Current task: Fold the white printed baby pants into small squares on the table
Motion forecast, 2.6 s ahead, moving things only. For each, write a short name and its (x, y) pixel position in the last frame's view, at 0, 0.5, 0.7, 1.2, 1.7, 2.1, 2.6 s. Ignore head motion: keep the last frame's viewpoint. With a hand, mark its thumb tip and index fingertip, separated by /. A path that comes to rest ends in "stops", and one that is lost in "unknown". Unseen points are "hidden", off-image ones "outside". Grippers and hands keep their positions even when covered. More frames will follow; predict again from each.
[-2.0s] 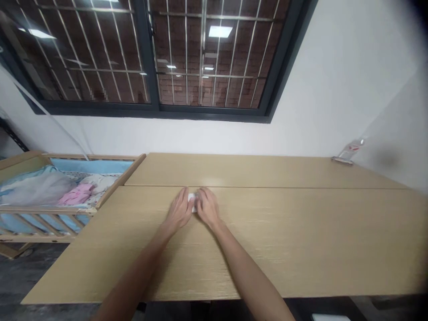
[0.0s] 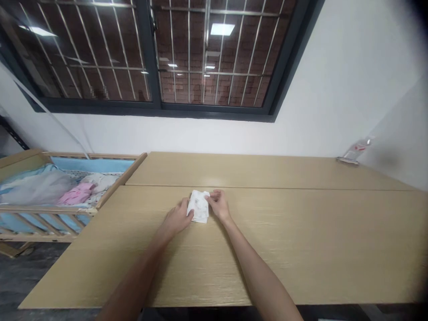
left hand: (191, 210)/(190, 202) (199, 212)/(197, 205) (207, 227)/(207, 211) (211, 228)/(205, 212) (209, 227)/(204, 213) (197, 207)/(191, 205) (193, 207)/(189, 209)
right hand: (207, 195)/(213, 191) (208, 194)/(207, 189) (196, 207)/(191, 196) (197, 205)/(192, 197) (200, 196)/(199, 187) (212, 189)/(210, 186) (202, 198)/(205, 197)

